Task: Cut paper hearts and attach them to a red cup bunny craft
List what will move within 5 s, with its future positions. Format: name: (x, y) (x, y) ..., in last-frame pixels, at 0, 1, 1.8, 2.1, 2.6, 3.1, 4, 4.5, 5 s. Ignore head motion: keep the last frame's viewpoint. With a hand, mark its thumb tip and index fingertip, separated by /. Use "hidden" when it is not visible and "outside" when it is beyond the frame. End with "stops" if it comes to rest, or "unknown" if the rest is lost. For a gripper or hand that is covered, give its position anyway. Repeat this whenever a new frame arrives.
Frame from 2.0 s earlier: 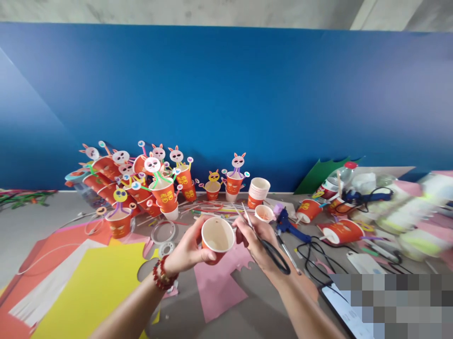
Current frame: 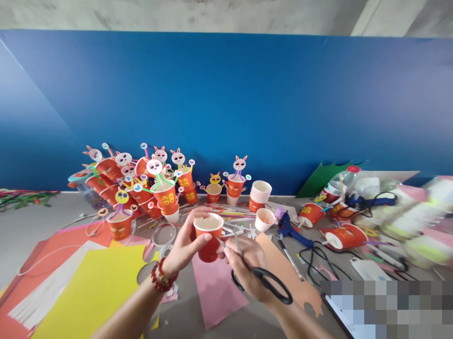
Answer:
red paper cup: (208, 236) (211, 253) (212, 250) (204, 244) (207, 252) (202, 246) (202, 247) (202, 250) (202, 263)
black-handled scissors: (255, 273) (250, 280) (244, 279) (241, 275) (245, 288) (238, 275) (238, 273) (239, 272) hidden
left hand: (210, 233)/(209, 220) (211, 249)/(217, 249) (211, 256)/(216, 254) (208, 257)/(217, 255) (208, 255)/(212, 260) (207, 257)/(215, 257) (206, 256)/(215, 257) (207, 257)/(214, 260) (205, 258)/(209, 264)
right hand: (227, 245)/(220, 262) (224, 256)/(223, 275) (225, 258)/(221, 279) (227, 257)/(216, 278) (222, 265)/(217, 279) (223, 257)/(213, 277) stops

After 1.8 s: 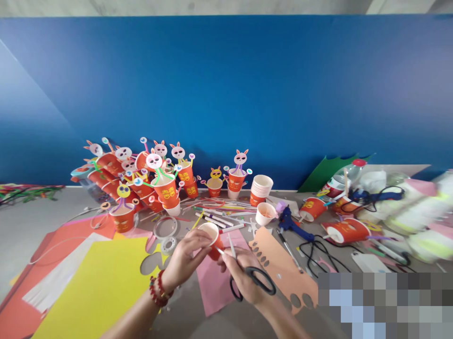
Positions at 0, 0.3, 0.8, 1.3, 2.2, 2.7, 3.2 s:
red paper cup: (212, 242) (203, 237) (207, 244) (202, 238) (202, 239) (202, 242) (202, 254)
left hand: (210, 248)/(216, 247) (208, 249)/(217, 248) (208, 247)/(211, 251) (207, 249)/(215, 249) (206, 248)/(215, 249) (206, 249)/(214, 252) (205, 250)/(209, 256)

